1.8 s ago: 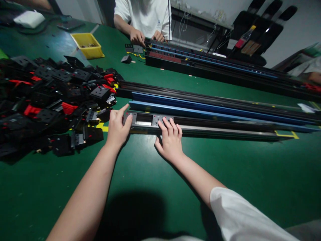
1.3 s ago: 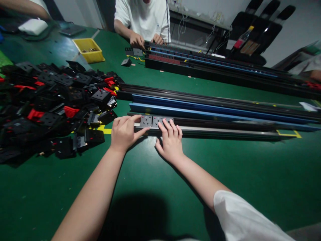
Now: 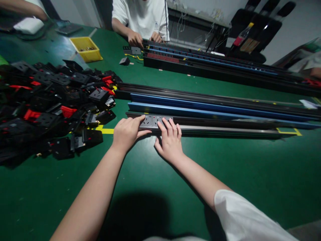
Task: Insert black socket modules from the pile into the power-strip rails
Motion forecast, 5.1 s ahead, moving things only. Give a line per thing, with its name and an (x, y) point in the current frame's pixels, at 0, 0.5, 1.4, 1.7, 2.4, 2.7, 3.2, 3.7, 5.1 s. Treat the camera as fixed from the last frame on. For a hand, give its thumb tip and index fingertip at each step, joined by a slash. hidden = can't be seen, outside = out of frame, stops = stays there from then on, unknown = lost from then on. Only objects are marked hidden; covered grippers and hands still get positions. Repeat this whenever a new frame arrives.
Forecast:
black socket module: (165, 123) (168, 123) (176, 123) (176, 123) (180, 123) stops
black socket module: (149, 122) (153, 121) (161, 122) (161, 122) (164, 122) stops
black socket module: hidden hidden hidden hidden (103, 119) (103, 117) (109, 116) (116, 118) (121, 119)
left hand: (149, 131)/(143, 118) (149, 130)/(145, 120) (150, 131)/(143, 128) (150, 131)/(143, 127) (109, 117)/(112, 113) (108, 119)/(107, 111) (116, 118)/(111, 109) (122, 118)/(118, 111) (113, 111)/(122, 113)
right hand: (158, 139)/(158, 123) (154, 144)/(150, 126) (159, 139)/(159, 125) (154, 143)/(151, 126) (155, 141)/(154, 125) stops

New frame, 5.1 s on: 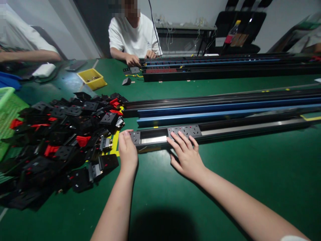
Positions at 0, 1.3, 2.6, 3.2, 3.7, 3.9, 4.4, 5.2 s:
black socket module: (193, 131) (193, 131) (193, 132) (202, 130) stops
black socket module: (176, 133) (176, 133) (178, 133) (188, 132) stops
black socket module: (133, 138) (149, 137) (164, 134) (173, 133) stops
black socket module: (109, 163) (109, 163) (109, 163) (109, 163) hidden hidden hidden (123, 143)
left hand: (125, 132)/(133, 131) (149, 135)/(138, 128) (161, 142)/(157, 130) (150, 138)/(153, 133) (132, 150)/(119, 141) (116, 161)/(86, 153) (126, 145)/(106, 136) (130, 151)/(119, 136)
right hand: (172, 155)/(167, 139) (172, 155)/(168, 140) (172, 154)/(167, 138) (178, 147)/(177, 136) (174, 154)/(167, 138) stops

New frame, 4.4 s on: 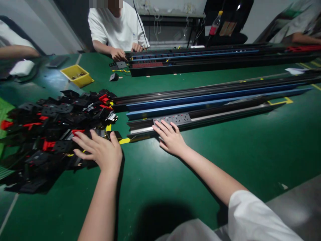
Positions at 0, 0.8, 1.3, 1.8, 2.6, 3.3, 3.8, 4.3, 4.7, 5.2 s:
black socket module: hidden (114, 133) (116, 132) (118, 132) (119, 129) (120, 133) (122, 133) (119, 133) stops
left hand: (117, 134)/(98, 128) (121, 140)/(110, 128) (123, 134)/(122, 126) (126, 133)/(116, 126) (126, 132)/(114, 123) (118, 131)/(116, 127) (121, 133)/(117, 128) (117, 132)/(116, 127) (116, 131)/(114, 126) (116, 130)/(113, 126)
right hand: (161, 140)/(153, 127) (161, 138)/(154, 127) (161, 139)/(153, 127) (161, 139)/(153, 127) (161, 139)/(153, 127) (157, 139)/(151, 128) (150, 135)/(150, 133) (146, 134)/(146, 129) (149, 134)/(152, 118) unknown

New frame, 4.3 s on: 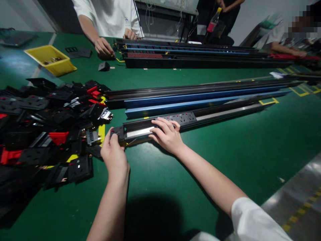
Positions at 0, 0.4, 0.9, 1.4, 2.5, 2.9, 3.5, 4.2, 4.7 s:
black socket module: (117, 135) (117, 134) (117, 133) (123, 132) (129, 131) (129, 131) (152, 125) stops
left hand: (116, 134)/(113, 128) (114, 133)/(110, 127) (115, 132)/(109, 126) (125, 133)/(116, 125) (130, 135)/(124, 131) (129, 136)/(123, 131) (140, 138)/(144, 130) (128, 135)/(126, 134) (128, 136)/(123, 136)
right hand: (151, 136)/(151, 130) (154, 135)/(158, 117) unknown

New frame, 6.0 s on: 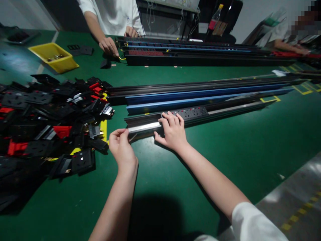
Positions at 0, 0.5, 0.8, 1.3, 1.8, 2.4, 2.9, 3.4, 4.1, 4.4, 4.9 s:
black socket module: hidden hidden hidden (109, 141) (114, 134) (102, 136) (99, 136) (104, 133) (118, 128) stops
left hand: (128, 131)/(124, 131) (113, 134)/(107, 133) (91, 145)/(95, 137) (102, 140)/(106, 137) (111, 133)/(115, 126) (108, 129)/(107, 122) (109, 138)/(90, 127) (113, 137)/(93, 119) (121, 132)/(106, 121) (122, 130)/(113, 121) (119, 129)/(112, 121)

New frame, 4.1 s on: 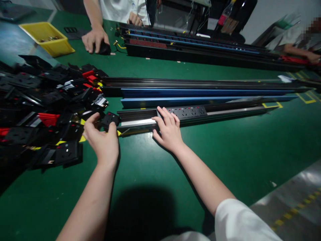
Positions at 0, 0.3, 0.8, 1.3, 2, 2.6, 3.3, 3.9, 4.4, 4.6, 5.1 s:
black socket module: (110, 120) (112, 121) (111, 122) (111, 120) (111, 120) (114, 120) (122, 119) (123, 119) (136, 117) (141, 116) (151, 116)
left hand: (113, 125)/(97, 113) (114, 123)/(105, 113) (111, 122)/(104, 113) (106, 119)/(104, 111) (108, 118)/(100, 112) (113, 118)/(106, 113) (124, 120)/(115, 118) (125, 120)/(116, 118) (133, 121)/(129, 116) (132, 120)/(134, 117) (142, 125)/(144, 118)
right hand: (154, 129)/(152, 119) (154, 129)/(152, 119) (154, 129)/(152, 120) (154, 129)/(152, 119) (154, 129)/(152, 120) (154, 130)/(153, 120) (155, 129)/(155, 111) stops

